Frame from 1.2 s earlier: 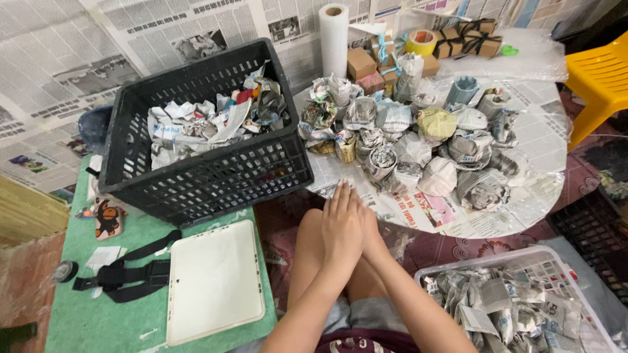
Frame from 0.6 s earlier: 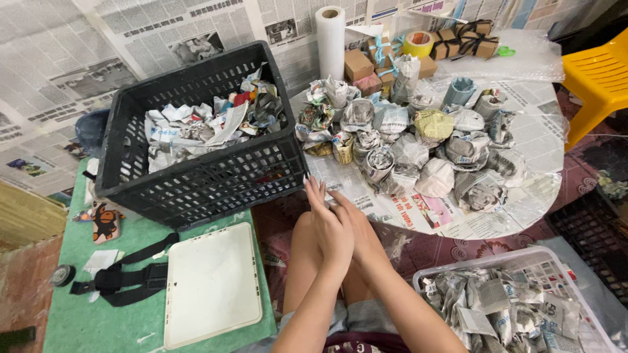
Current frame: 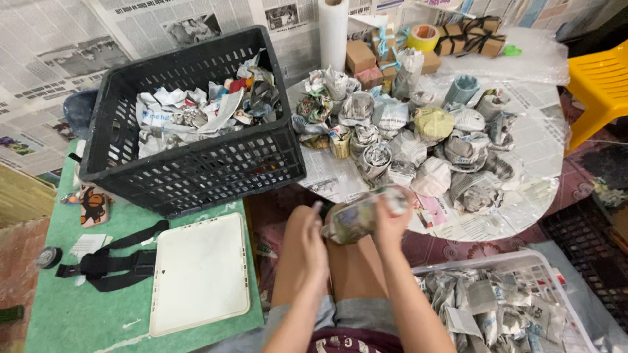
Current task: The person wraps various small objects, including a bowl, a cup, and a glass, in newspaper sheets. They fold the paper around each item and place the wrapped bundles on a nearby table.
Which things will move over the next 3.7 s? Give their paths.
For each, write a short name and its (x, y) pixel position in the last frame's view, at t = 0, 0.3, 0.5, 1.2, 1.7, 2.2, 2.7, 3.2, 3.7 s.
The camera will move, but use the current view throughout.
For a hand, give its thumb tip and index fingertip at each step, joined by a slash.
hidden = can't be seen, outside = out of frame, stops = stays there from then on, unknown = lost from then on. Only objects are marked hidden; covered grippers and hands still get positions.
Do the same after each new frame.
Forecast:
cylindrical bundle wrapped in colorful newspaper: (363, 215) (383, 228) (388, 227) (460, 154) (445, 55) (429, 76) (426, 77) (423, 79) (421, 59)
left hand: (314, 221)/(317, 206) (346, 234)/(342, 214) (353, 227)/(347, 208) (423, 156)/(421, 148) (411, 92)/(414, 77) (415, 113)/(417, 102) (415, 111)/(418, 91) (386, 112)/(387, 100) (343, 94)/(341, 78)
right hand: (379, 198)/(395, 190) (422, 212)/(418, 205) (428, 213)/(420, 210) (504, 152)/(500, 156) (449, 42)/(471, 33) (419, 69)/(436, 59) (417, 76)/(432, 61) (426, 69)/(430, 56) (423, 77)/(429, 61)

